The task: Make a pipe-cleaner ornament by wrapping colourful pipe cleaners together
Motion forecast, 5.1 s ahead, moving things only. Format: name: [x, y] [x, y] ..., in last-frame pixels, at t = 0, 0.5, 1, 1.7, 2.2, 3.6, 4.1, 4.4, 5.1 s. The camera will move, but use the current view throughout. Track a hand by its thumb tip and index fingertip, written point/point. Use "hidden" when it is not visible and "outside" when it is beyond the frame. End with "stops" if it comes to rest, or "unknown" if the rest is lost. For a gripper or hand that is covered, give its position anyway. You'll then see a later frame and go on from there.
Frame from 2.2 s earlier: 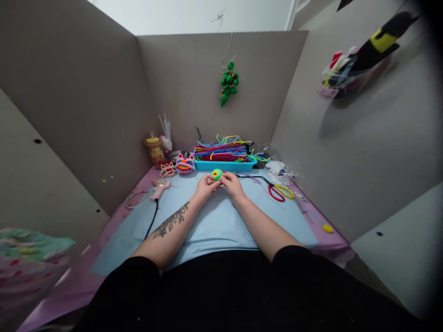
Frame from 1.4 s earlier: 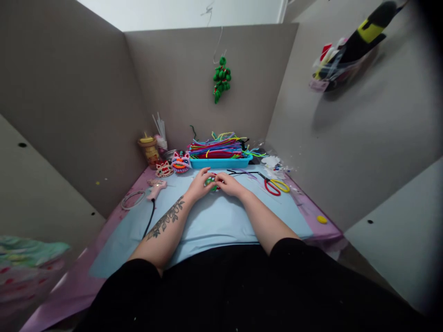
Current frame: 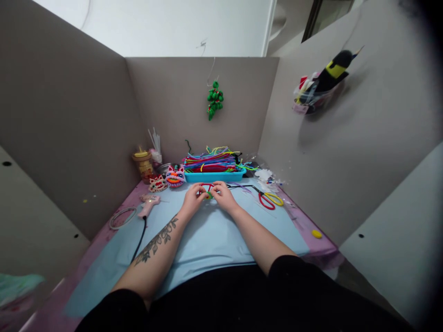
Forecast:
left hand: [206, 194]/[206, 194] [206, 194]/[206, 194] [208, 194]/[207, 194] [207, 194]/[211, 189] [209, 199]/[212, 187] [208, 195]/[204, 184] [209, 192]/[202, 181] [211, 193]/[202, 182] [206, 189]/[198, 183]

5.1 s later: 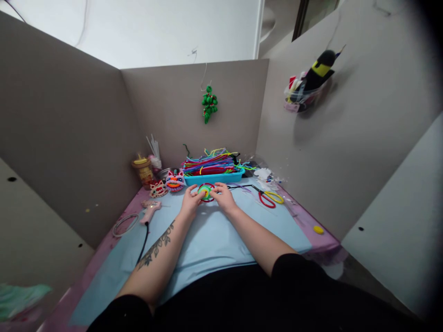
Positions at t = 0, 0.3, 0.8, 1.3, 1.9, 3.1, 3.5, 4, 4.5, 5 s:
pink pipe cleaner: hidden hidden hidden hidden hidden [209, 155] [223, 154] [223, 191] [233, 188] [246, 204]
left hand: [206, 191]/[198, 186] [204, 191]/[196, 184] [200, 190]/[196, 184] [206, 194]/[200, 185] [200, 192]/[196, 186] [197, 190]/[193, 188] [202, 191]/[199, 186] [201, 193]/[200, 187] [204, 194]/[200, 190] [208, 196]/[208, 192]
right hand: [210, 192]/[211, 194] [212, 189]/[212, 189] [212, 189]/[214, 193] [214, 189]/[214, 191] [219, 158]/[219, 156] [218, 153]/[218, 154] [232, 157]/[232, 158] [228, 193]/[224, 194] [234, 192]/[230, 189] [217, 199]/[216, 199]

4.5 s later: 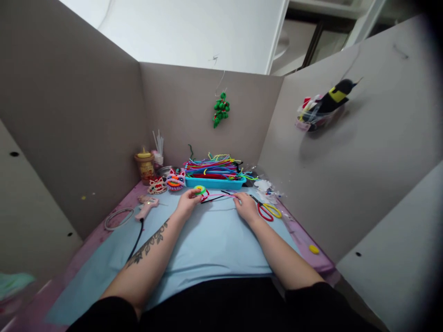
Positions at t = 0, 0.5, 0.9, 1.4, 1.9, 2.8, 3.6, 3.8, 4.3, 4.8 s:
green, yellow and red pipe-cleaner ornament: [201, 193] [209, 195] [211, 196] [210, 200] [211, 203] [214, 203] [214, 205] stops
pink pipe cleaner: [234, 196] [246, 213] [248, 214] [248, 215] [247, 219] [248, 221] [249, 214] stops
left hand: [205, 198]/[201, 192] [209, 200]/[209, 196] [210, 202]/[209, 198] [211, 206]/[208, 200] [213, 209]/[210, 202] [212, 207]/[213, 202] [214, 211]/[215, 210] [213, 210]/[212, 209] [213, 206]/[205, 193] [208, 196]/[204, 195]
right hand: [234, 199]/[231, 196] [217, 204]/[216, 204] [221, 204]/[217, 202] [223, 205]/[218, 204] [220, 206]/[216, 206] [218, 204]/[216, 207] [218, 209]/[214, 209] [218, 210]/[215, 209] [220, 206]/[216, 205] [223, 204]/[219, 204]

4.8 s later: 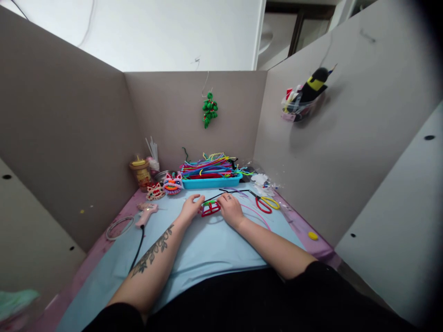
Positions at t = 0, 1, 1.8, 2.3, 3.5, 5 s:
green, yellow and red pipe-cleaner ornament: [210, 207] [210, 200] [210, 201] [208, 200] [206, 204] [204, 198]
pink pipe cleaner: [248, 208] [246, 214] [246, 213] [247, 211] [240, 214] [240, 215]
left hand: [205, 196]/[201, 196] [212, 204]/[211, 193] [212, 206]/[212, 194] [211, 204]/[210, 193] [207, 207]/[206, 196] [208, 202]/[203, 191]
right hand: [220, 202]/[217, 202] [214, 207]/[215, 204] [217, 203]/[216, 205] [217, 202]/[215, 202] [212, 205]/[211, 208] [211, 202]/[209, 204]

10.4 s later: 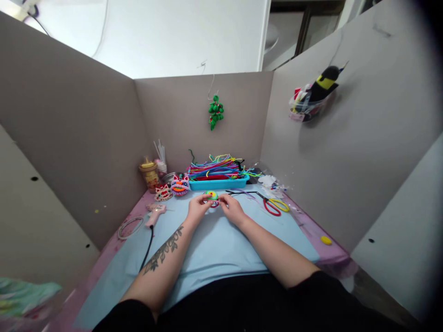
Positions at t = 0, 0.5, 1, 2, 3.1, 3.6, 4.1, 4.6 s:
green, yellow and red pipe-cleaner ornament: [213, 198] [192, 191] [204, 195] [216, 199] [213, 196] stops
pink pipe cleaner: [228, 202] [215, 194] [225, 184] [223, 182] [222, 188] [205, 208] [216, 216] [215, 204]
left hand: [214, 201]/[212, 196] [195, 191]/[190, 187] [205, 197]/[202, 191] [214, 200]/[213, 194] [211, 197]/[209, 192] [209, 196]/[207, 192] [214, 200]/[212, 195] [214, 200]/[212, 195]
right hand: [221, 202]/[217, 200] [227, 200]/[226, 201] [231, 190]/[231, 192] [223, 196]/[222, 198] [206, 221]/[203, 219] [209, 220]/[202, 217] [220, 198]/[217, 199] [221, 199]/[217, 199]

